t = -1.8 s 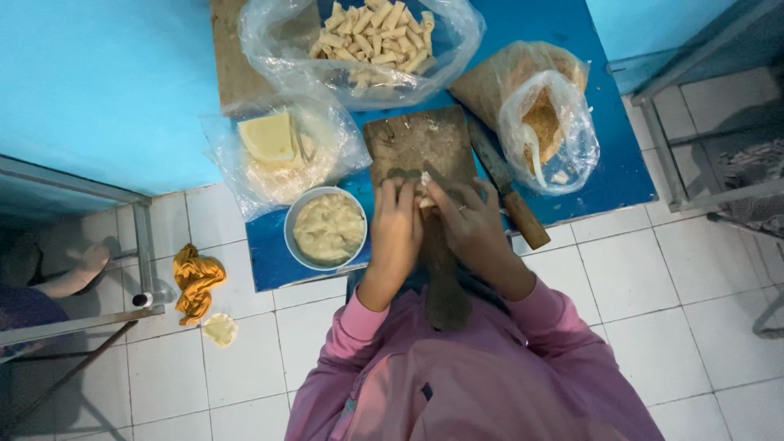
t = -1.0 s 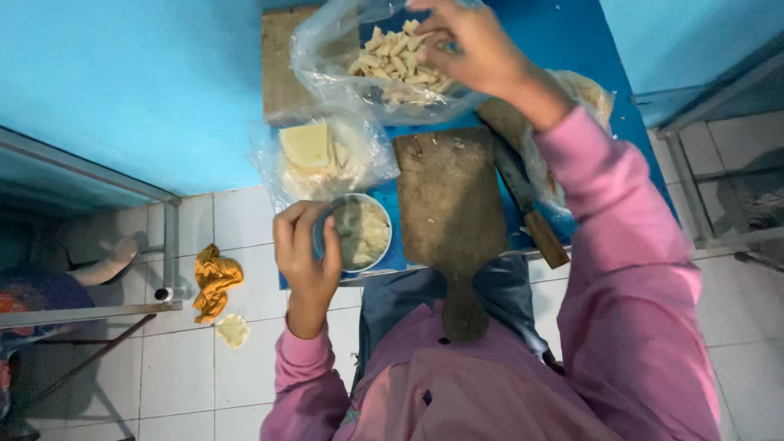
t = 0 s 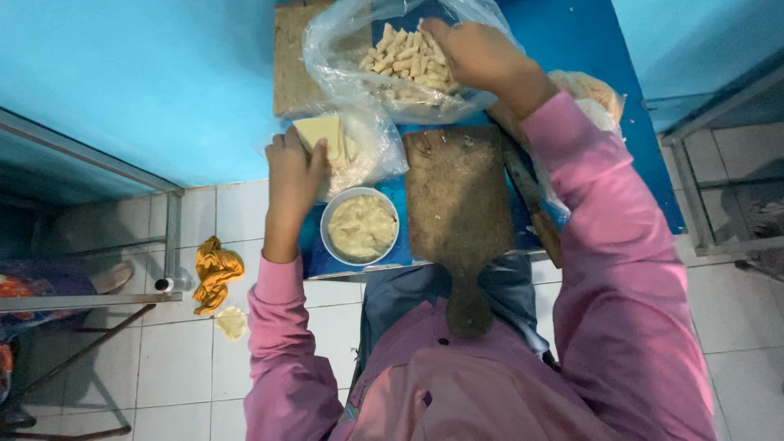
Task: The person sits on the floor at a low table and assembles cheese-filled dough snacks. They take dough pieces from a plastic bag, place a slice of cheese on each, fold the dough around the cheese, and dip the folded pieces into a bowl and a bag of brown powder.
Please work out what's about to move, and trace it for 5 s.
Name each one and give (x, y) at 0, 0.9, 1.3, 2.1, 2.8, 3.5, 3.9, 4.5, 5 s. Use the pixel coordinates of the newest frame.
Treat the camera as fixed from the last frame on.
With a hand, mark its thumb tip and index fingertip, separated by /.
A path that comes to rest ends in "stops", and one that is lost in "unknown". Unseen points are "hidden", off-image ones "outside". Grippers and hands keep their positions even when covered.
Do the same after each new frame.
thick stack of pale yellow dough wrappers: (320, 136) (386, 170) (435, 207) (377, 180) (326, 142) stops
small stack of pale yellow dough wrappers: hidden hidden hidden (480, 199) (478, 200) (436, 225) (438, 225) (438, 229) (442, 243)
left hand: (325, 142)/(294, 119) (374, 179)/(360, 123) (437, 229)/(414, 160) (365, 201)/(358, 137) (408, 221)/(408, 196) (450, 243)/(443, 222) (444, 236)/(441, 222) (445, 241)/(440, 232) (437, 240)/(438, 227)
right hand: (445, 51)/(422, 19) (439, 236)/(450, 192) (446, 232)/(460, 192) (492, 208)/(514, 168) (485, 217)/(517, 183) (466, 242)/(484, 199) (464, 239)/(480, 197) (454, 244)/(471, 192) (496, 156)/(503, 131)

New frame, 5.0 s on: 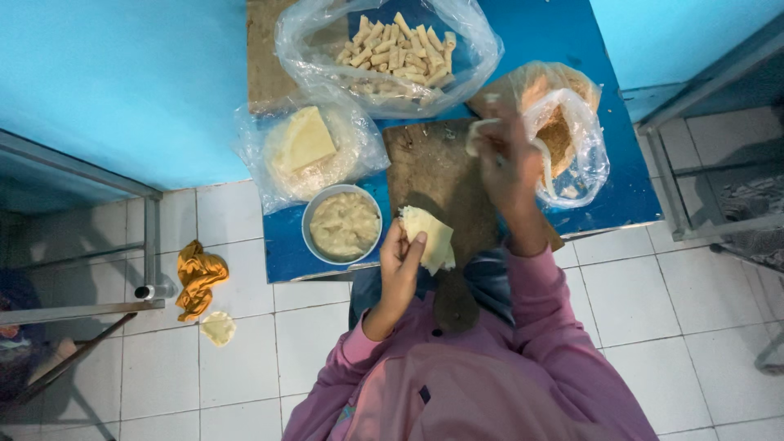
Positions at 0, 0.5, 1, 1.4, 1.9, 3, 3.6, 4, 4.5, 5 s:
small stack of pale yellow dough wrappers: (428, 238) (426, 233) (420, 223) (420, 241) (412, 246) (415, 247) (423, 244) (417, 232) (421, 231) (409, 252)
single thin dough wrapper: (480, 136) (426, 164) (425, 168) (425, 168) (425, 168) (425, 168) hidden hidden hidden hidden
single thin dough wrapper: hidden hidden hidden (450, 219) (432, 163) (435, 169) stops
left hand: (423, 235)/(423, 222) (414, 232)/(419, 230) (424, 235)/(421, 236) (410, 240)/(408, 244) (398, 247)/(399, 247) (404, 249)/(402, 251) (410, 248)/(413, 243) (414, 243)/(413, 241) (429, 247)/(417, 245) (400, 256)/(398, 245)
right hand: (478, 148)/(484, 123) (449, 177)/(440, 149) (433, 236)/(440, 199) (458, 212)/(462, 175) (442, 168)/(436, 147) (455, 176)/(468, 133) (451, 187)/(464, 145) (431, 254)/(443, 215) (428, 264)/(444, 209) (475, 205)/(487, 170)

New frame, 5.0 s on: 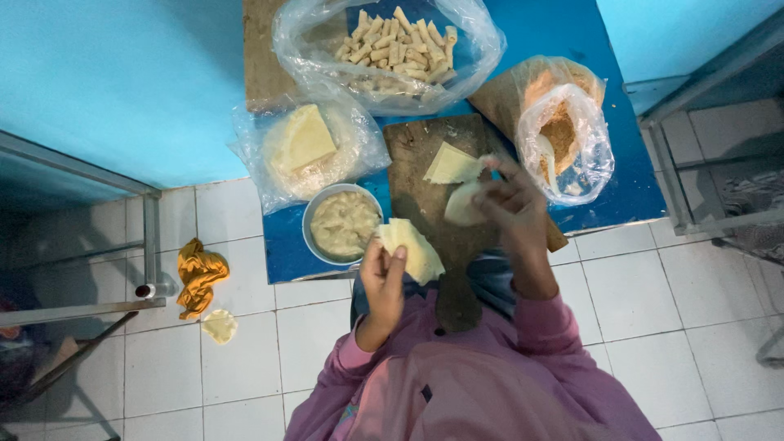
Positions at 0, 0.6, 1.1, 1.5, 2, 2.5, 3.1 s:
small stack of pale yellow dough wrappers: (410, 250) (407, 248) (409, 248) (410, 246) (408, 237) (413, 234) (406, 250)
single thin dough wrapper: (467, 205) (449, 170) (453, 175) (444, 172) (455, 171) stops
right hand: (477, 202)/(489, 166) (464, 184)/(458, 171) (477, 178)/(468, 151) (453, 162)/(451, 139) (431, 257)/(433, 211) (425, 259)/(440, 208) (490, 168)/(493, 160)

